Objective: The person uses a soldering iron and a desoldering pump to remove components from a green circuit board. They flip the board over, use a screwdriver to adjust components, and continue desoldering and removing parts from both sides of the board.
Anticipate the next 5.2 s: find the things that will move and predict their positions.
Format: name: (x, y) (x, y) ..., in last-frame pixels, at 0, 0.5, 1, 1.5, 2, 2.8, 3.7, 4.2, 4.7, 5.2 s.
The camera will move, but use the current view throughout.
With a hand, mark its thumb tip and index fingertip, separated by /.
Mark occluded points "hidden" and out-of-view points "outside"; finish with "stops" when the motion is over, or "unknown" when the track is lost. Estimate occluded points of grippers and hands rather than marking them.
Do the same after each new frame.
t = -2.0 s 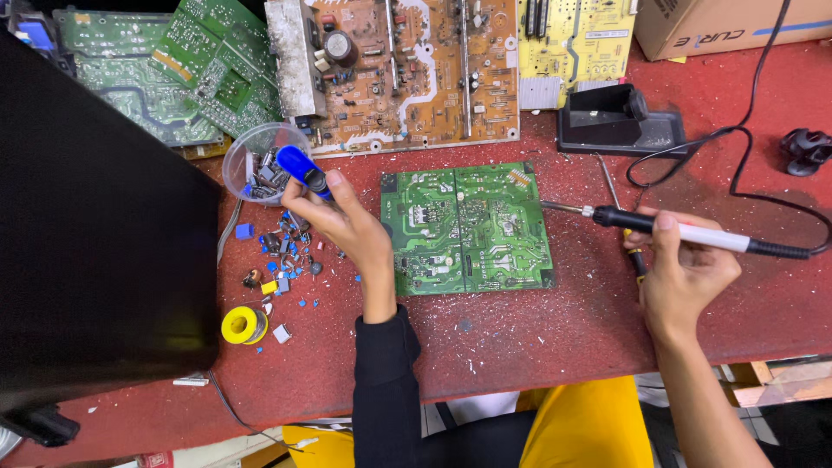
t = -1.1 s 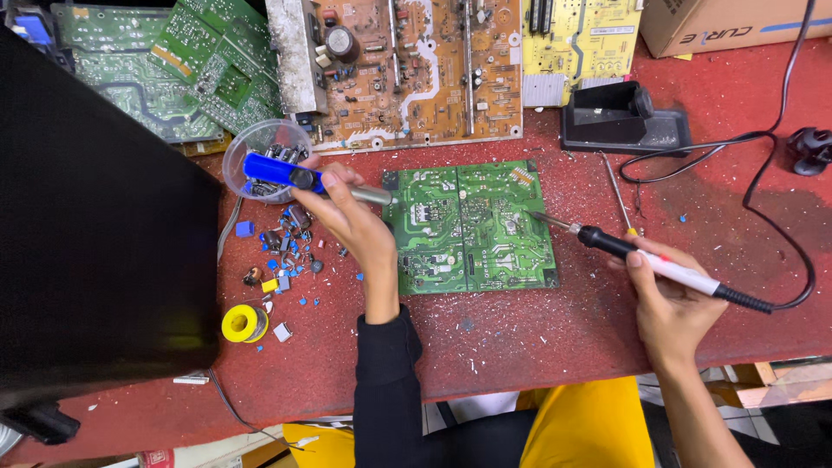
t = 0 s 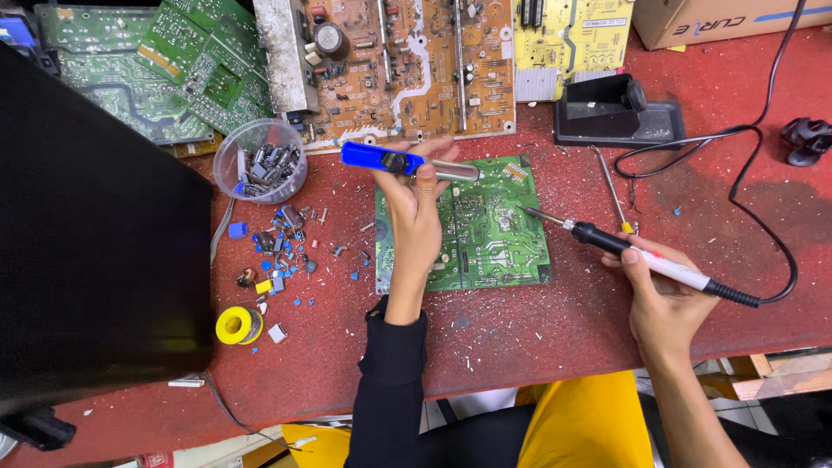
black and white soldering iron: (637, 255) (636, 261) (636, 258) (641, 265) (656, 257) (657, 260) (633, 268) (617, 284) (623, 277) (627, 271)
blue and silver desoldering pump: (413, 164) (444, 170) (442, 169) (444, 170) (472, 173) (505, 153) (334, 198) (317, 190) (349, 182) (366, 178)
left hand: (423, 166)/(410, 148) (457, 174)/(444, 154) (454, 173)/(439, 154) (455, 173)/(443, 154) (482, 181)/(473, 158) (517, 171)/(511, 165) (310, 208)/(349, 198) (315, 200)/(303, 219) (361, 186)/(343, 177) (383, 176)/(361, 169)
right hand: (628, 249)/(631, 241) (629, 255)/(633, 249) (628, 251)/(632, 243) (631, 253)/(634, 247) (656, 247)/(654, 244) (654, 248)/(653, 242) (623, 257)/(624, 254) (605, 277)/(607, 273) (612, 269)/(612, 271) (620, 262)/(623, 255)

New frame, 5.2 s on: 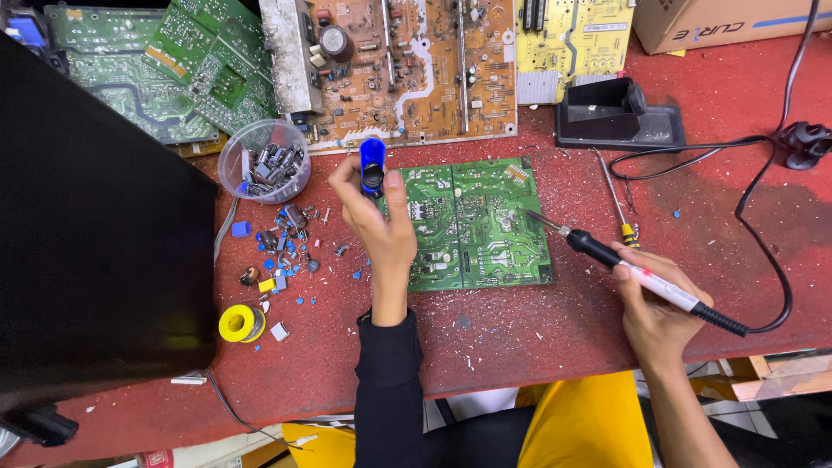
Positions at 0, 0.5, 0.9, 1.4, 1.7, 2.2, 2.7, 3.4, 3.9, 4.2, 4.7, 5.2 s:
black and white soldering iron: (629, 270) (608, 286) (624, 275) (615, 286) (640, 269) (710, 261) (716, 266) (713, 263) (770, 196) (783, 122) (727, 82) (709, 89)
blue and silver desoldering pump: (373, 175) (375, 174) (364, 163) (346, 211) (358, 229) (358, 229) (358, 229) hidden hidden hidden hidden hidden
green and brown circuit board: (464, 225) (464, 225) (464, 225) (464, 225) (464, 225) (469, 220) (415, 179) (353, 180) (365, 179) (336, 183) (413, 204) (411, 209)
left hand: (389, 174)/(367, 167) (390, 175)/(370, 166) (391, 162)/(351, 155) (422, 186)/(384, 157) (504, 289)/(483, 232) (515, 274)/(515, 256) (426, 236)/(410, 225) (353, 238)/(337, 232) (364, 239)/(339, 229) (314, 249)/(294, 242) (340, 231)/(329, 216) (339, 227)/(331, 212)
right hand: (621, 261)/(625, 255) (599, 277)/(601, 274) (618, 261)/(616, 265) (602, 274)/(605, 275) (618, 258)/(616, 259) (704, 250)/(704, 248) (701, 251)/(699, 250) (699, 250)/(697, 248) (759, 183)/(764, 179) (769, 107)/(769, 107) (697, 70)/(719, 65) (654, 212)/(667, 190)

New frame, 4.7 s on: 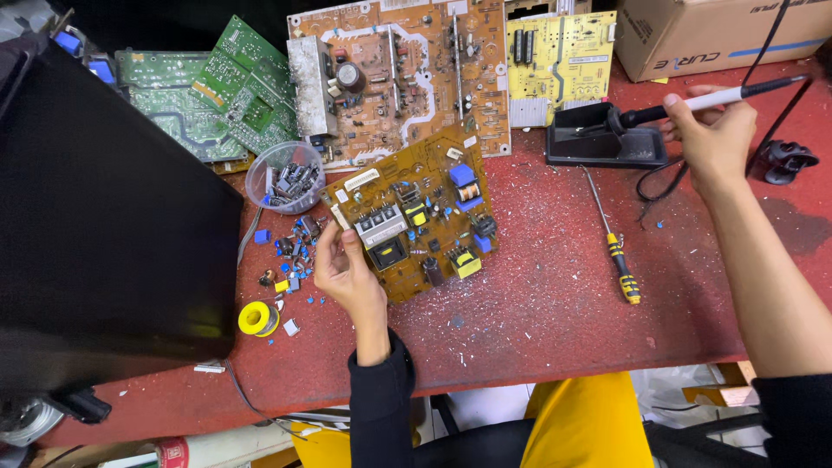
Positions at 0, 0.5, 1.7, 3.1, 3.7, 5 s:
black and white soldering iron: (689, 105) (658, 107) stops
yellow and black screwdriver: (612, 238) (612, 238) (495, 179) (500, 192) (493, 200) (498, 211)
right hand: (669, 96)/(689, 91) (632, 221)/(645, 202) (500, 189)/(491, 178) (505, 200)/(501, 187) (496, 207)/(493, 197) (505, 220)/(501, 209)

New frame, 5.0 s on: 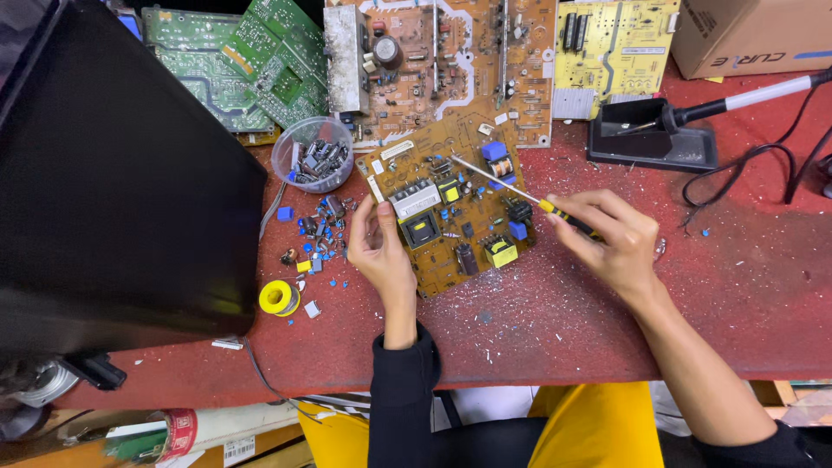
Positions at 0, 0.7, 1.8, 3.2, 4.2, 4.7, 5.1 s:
green and brown circuit board: (447, 203) (449, 203) (446, 205) (448, 202) (395, 178) (482, 186) (509, 206)
yellow and black screwdriver: (545, 205) (549, 198) (605, 168) (668, 259) (593, 282) (587, 254) (614, 262)
left hand: (383, 205)/(376, 193) (384, 206)/(377, 195) (383, 209)/(375, 197) (384, 213)/(373, 201) (376, 240)/(361, 232) (502, 246)/(500, 232) (554, 264)/(558, 249)
right hand: (552, 215)/(550, 204) (557, 208)/(556, 196) (608, 174)/(613, 164) (674, 270)/(679, 260) (601, 298)/(593, 281) (600, 268)/(585, 246) (626, 272)/(613, 253)

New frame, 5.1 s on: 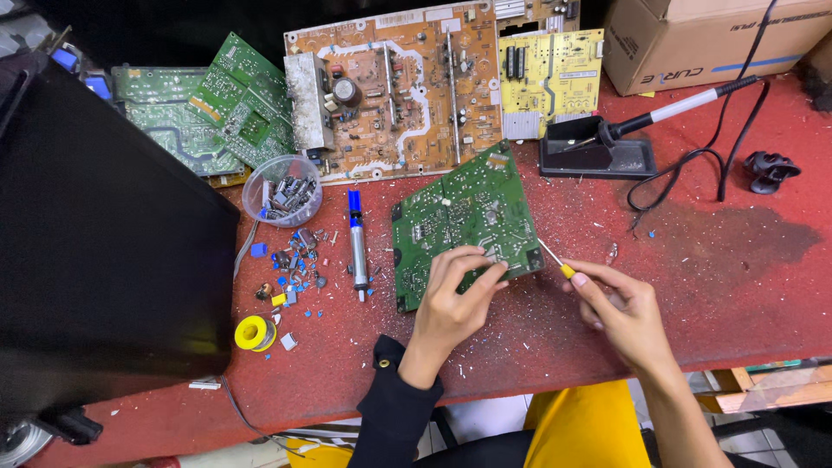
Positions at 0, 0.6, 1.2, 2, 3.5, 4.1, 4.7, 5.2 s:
black and white soldering iron: (659, 114) (659, 114) (727, 109) (648, 185) (626, 188) stops
blue and silver desoldering pump: (358, 244) (358, 244) (358, 244) (354, 212) (441, 196) stops
green and brown circuit board: (465, 226) (476, 243) (468, 239) stops
yellow and black screwdriver: (567, 270) (618, 255) stops
left hand: (505, 277)/(507, 263) (494, 300)/(528, 281) (491, 294)/(522, 271) (362, 210)/(349, 210) (449, 203)/(434, 192) (453, 206)/(438, 194) stops
right hand: (578, 279)/(564, 262) (672, 195)/(682, 177) (792, 88)/(751, 92) (668, 173)/(667, 181) (642, 176)/(642, 182) (638, 178)/(643, 185) (640, 179)/(647, 184) (640, 184)/(654, 188)

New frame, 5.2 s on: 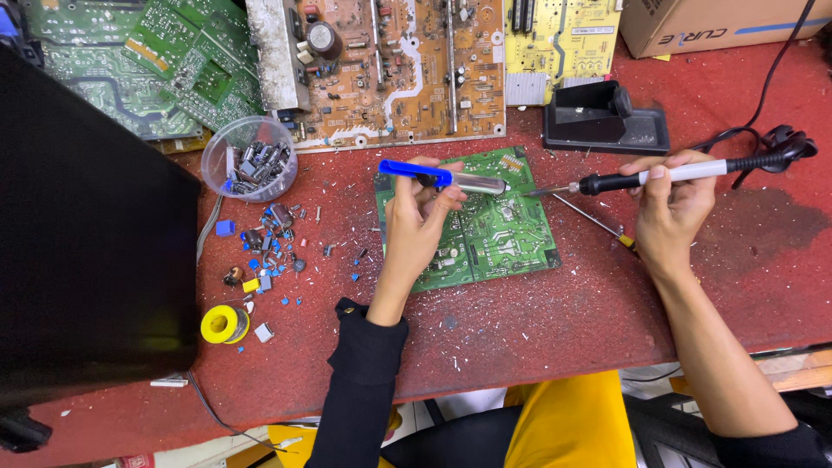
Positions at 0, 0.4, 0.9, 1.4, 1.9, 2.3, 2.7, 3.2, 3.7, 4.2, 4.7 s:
left hand: (454, 189)/(438, 167) (454, 186)/(439, 168) (452, 186)/(436, 168) (453, 186)/(436, 166) (447, 184)/(429, 166) (445, 183)/(425, 166) (447, 185)/(428, 166) (460, 193)/(439, 170) (472, 200)/(449, 175) stops
right hand: (662, 164)/(676, 169) (660, 164)/(674, 168) (661, 162)/(674, 165) (662, 160)/(674, 162) (664, 157)/(669, 165) (663, 159)/(670, 165) (662, 159)/(670, 165) (662, 161)/(670, 166) (665, 159)/(673, 168) (663, 163)/(673, 170) (650, 184)/(670, 187)

